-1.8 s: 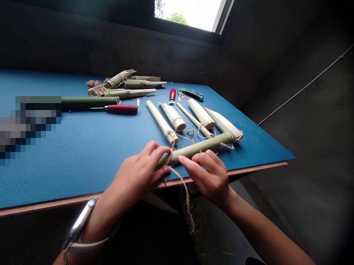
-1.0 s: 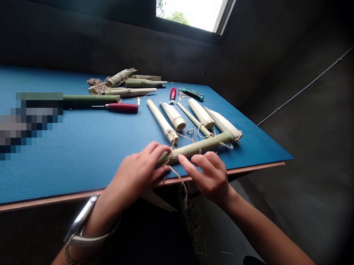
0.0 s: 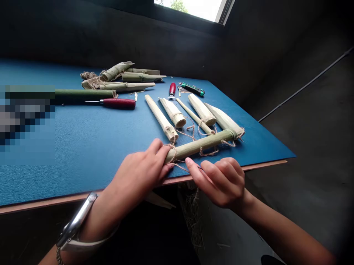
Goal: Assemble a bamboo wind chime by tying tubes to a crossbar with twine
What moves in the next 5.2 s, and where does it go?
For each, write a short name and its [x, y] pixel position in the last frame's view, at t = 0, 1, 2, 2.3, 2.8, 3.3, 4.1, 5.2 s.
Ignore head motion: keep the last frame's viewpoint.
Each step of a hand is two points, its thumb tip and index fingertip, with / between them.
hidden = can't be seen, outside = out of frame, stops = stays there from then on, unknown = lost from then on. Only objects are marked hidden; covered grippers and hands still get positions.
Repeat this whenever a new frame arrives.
length of jute twine: [180, 167] [176, 165] [180, 161] [180, 160] [180, 162] [180, 163] [180, 160] [177, 160]

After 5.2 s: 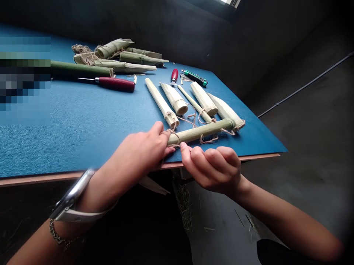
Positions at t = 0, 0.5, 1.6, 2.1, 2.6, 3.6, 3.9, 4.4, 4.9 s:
bamboo wind chime (crossbar with tied tubes): [198, 132] [198, 133] [196, 114] [194, 111] [194, 110] [194, 112] [193, 112] [189, 122] [185, 125]
length of jute twine: [177, 146] [176, 147] [172, 125] [167, 124] [167, 122] [163, 128] [161, 130] [180, 139] [177, 137]
left hand: [170, 149]/[164, 139] [168, 150]/[163, 145] [168, 140]/[164, 129] [161, 137]/[158, 128] [156, 134]/[159, 129] [159, 136]/[157, 135] [161, 136]/[162, 134] [164, 138]/[167, 127] [161, 141]/[163, 132]
right hand: [184, 154]/[182, 150] [186, 149]/[184, 146] [188, 125]/[187, 126] [180, 118]/[181, 126] [184, 115]/[182, 123] [172, 126]/[168, 129] [169, 124]/[165, 128] [189, 94]/[186, 102] [166, 93]/[159, 93]

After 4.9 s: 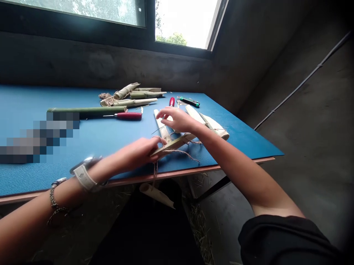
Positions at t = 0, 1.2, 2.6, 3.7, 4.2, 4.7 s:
bamboo wind chime (crossbar with tied tubes): [181, 141] [181, 138] [176, 135] [180, 132] stops
length of jute twine: [176, 151] [161, 147] [159, 147] [164, 160] [164, 160] [161, 162]
left hand: [164, 155]/[166, 148] [153, 157]/[157, 150] [153, 160]/[156, 153] [163, 143]/[161, 140] [161, 141]/[157, 141] [160, 145]/[157, 146]
right hand: [165, 119]/[160, 120] [171, 142]/[169, 141] [168, 135]/[166, 137] [168, 135]/[167, 137] stops

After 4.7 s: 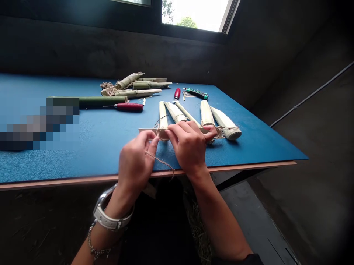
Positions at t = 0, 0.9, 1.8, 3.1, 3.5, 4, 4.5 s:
bamboo wind chime (crossbar with tied tubes): [185, 127] [182, 127] [184, 128] [198, 110] [194, 91] [196, 110] [196, 111]
single bamboo tube with slanted end: [149, 191] [149, 191] [149, 191] [114, 245] [115, 153] [170, 102] [169, 101]
length of jute twine: [158, 159] [153, 159] [154, 170] [32, 89] outside [180, 38] outside
left hand: [158, 140]/[155, 141] [157, 138]/[154, 138] [162, 148]/[161, 151] [97, 28]/[113, 30] outside [170, 34]/[182, 38] [188, 2]/[199, 2]
right hand: [169, 128]/[170, 131] [168, 129]/[169, 133] [169, 129]/[170, 133] [184, 101]/[181, 104] [185, 73]/[182, 77] [194, 90]/[190, 93] [187, 77]/[185, 74]

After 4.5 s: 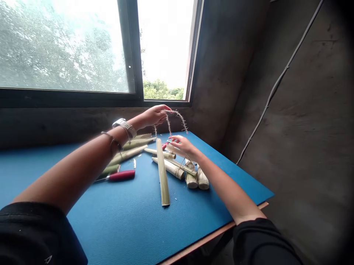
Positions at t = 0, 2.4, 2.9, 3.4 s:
bamboo wind chime (crossbar with tied tubes): [184, 168] [185, 158] [183, 146] [183, 112]
single bamboo tube with slanted end: [163, 173] [183, 193] [184, 195] [181, 175]
length of jute twine: [173, 113] [183, 116] [183, 115] [181, 100]
left hand: [166, 114]/[173, 114] [167, 156]/[165, 157] [159, 148]/[159, 143] [167, 114]/[159, 122]
right hand: [171, 142]/[169, 139] [190, 115]/[184, 128] [192, 118]/[185, 126] [190, 102]/[182, 110]

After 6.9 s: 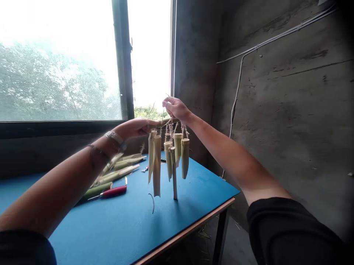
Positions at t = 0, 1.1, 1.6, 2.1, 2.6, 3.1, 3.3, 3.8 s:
single bamboo tube with slanted end: [157, 166] [166, 162] [160, 159] [154, 157] [148, 154] [154, 159] [157, 164] [161, 162]
length of jute twine: [163, 110] [160, 107] [151, 110] [143, 112] [134, 115] [140, 119] [147, 128] [145, 143]
right hand: [163, 103]/[164, 105] [160, 100]/[159, 105] [159, 109]/[158, 109] [168, 133]/[170, 132] [171, 125]/[178, 127] [173, 128]/[181, 128] [173, 129]/[181, 129] [172, 127]/[178, 129]

